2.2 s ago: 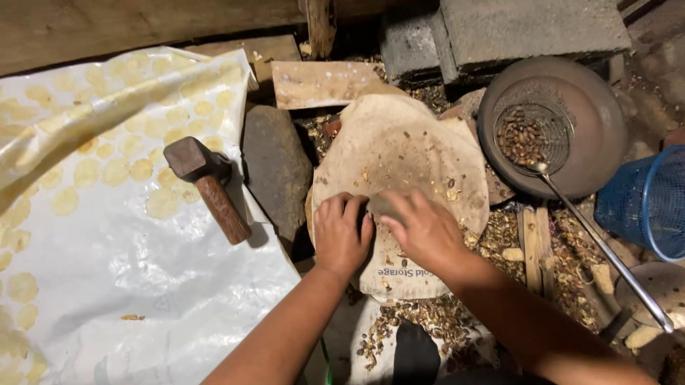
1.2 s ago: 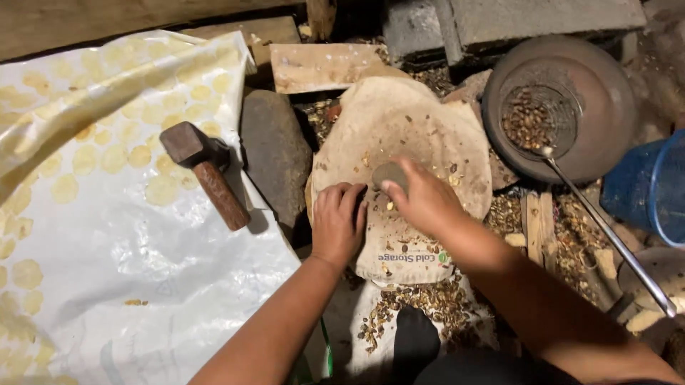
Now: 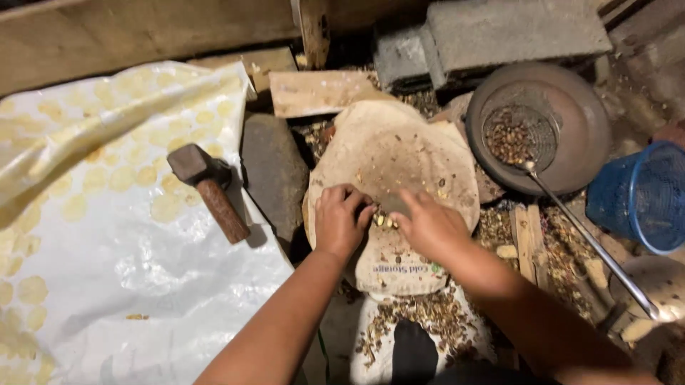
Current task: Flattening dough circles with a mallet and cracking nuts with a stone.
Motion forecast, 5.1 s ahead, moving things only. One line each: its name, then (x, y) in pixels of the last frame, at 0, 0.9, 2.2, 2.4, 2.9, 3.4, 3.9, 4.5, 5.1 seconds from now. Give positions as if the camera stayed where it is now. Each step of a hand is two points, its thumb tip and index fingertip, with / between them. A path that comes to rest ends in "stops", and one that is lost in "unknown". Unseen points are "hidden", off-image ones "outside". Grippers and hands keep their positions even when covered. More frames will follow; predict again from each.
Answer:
round grey stone: (393, 204) (391, 202) (383, 197) (388, 202) (382, 191) (365, 202) (363, 203) (368, 196) (375, 199)
left hand: (373, 214)/(366, 208) (369, 211)/(362, 204) (356, 207)/(357, 185) (363, 213)/(353, 187) (350, 218)/(358, 199) (360, 224)/(341, 192) (347, 224)/(350, 207) (353, 227)/(350, 215) (359, 214)/(351, 200)
right hand: (394, 220)/(393, 193) (385, 214)/(390, 189) (383, 208)/(388, 186) (384, 214)/(387, 189) (383, 201)/(385, 179) (370, 216)/(366, 191) (365, 211)/(366, 192) (370, 210)/(370, 184) (375, 214)/(378, 189)

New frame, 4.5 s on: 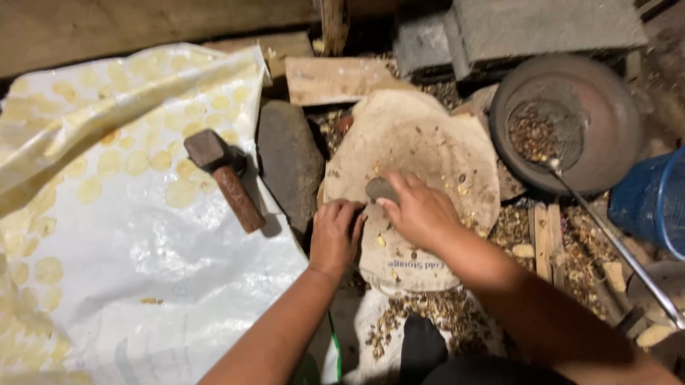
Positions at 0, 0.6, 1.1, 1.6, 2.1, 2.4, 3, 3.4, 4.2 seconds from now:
round grey stone: (382, 190) (389, 194) (380, 185) (407, 179) (447, 186) stops
left hand: (364, 221)/(361, 208) (370, 208)/(363, 194) (368, 211)/(360, 201) (334, 257)/(329, 254) (338, 278)/(338, 277) (357, 313)/(347, 302) (382, 251)/(380, 253) (381, 224)/(387, 220) (357, 230)/(350, 245)
right hand: (382, 205)/(384, 178) (388, 209)/(392, 184) (383, 197)/(383, 174) (395, 196)/(390, 170) (449, 206)/(453, 205) (416, 223)/(413, 223) (415, 227)/(416, 222) (415, 237)/(413, 223) (430, 229)/(424, 224)

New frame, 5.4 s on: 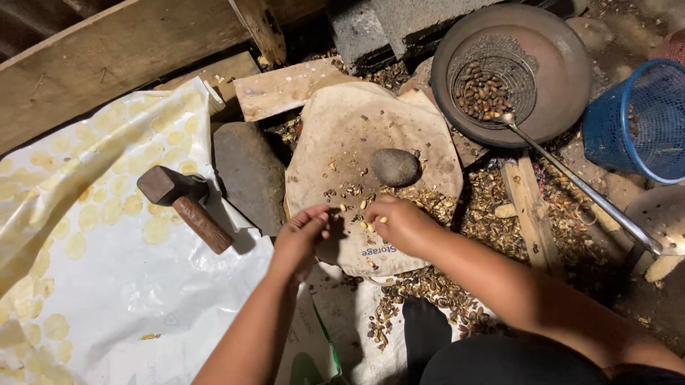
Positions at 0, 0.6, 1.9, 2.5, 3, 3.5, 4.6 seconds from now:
metal mallet with wooden handle: (184, 204) (184, 204) (184, 204) (184, 204) (165, 170) (75, 214) (13, 234)
handful of pale shelled nut kernels: (364, 217) (364, 217) (317, 234) hidden hidden hidden (94, 283)
left hand: (325, 217)/(329, 209) (342, 226)/(339, 219) (313, 212)/(324, 214) (119, 188)/(137, 192) (118, 251)/(116, 247) (129, 233)/(122, 228) (106, 239)/(87, 228)
right hand: (383, 224)/(370, 222) (373, 213)/(366, 205) (356, 213)/(351, 204) (224, 197)/(223, 183) (166, 181)/(198, 173) (88, 229)/(118, 212) (41, 245)/(67, 251)

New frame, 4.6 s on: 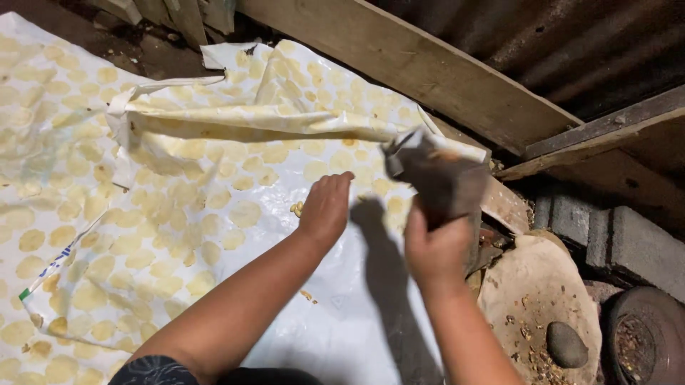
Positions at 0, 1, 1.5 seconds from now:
metal mallet with wooden handle: (439, 190) (380, 184) (361, 196)
left hand: (349, 193)/(352, 174) (329, 194)/(335, 189) (315, 202)/(319, 195)
right hand: (411, 199)/(412, 218) (376, 197)/(392, 202) (362, 206)/(380, 199)

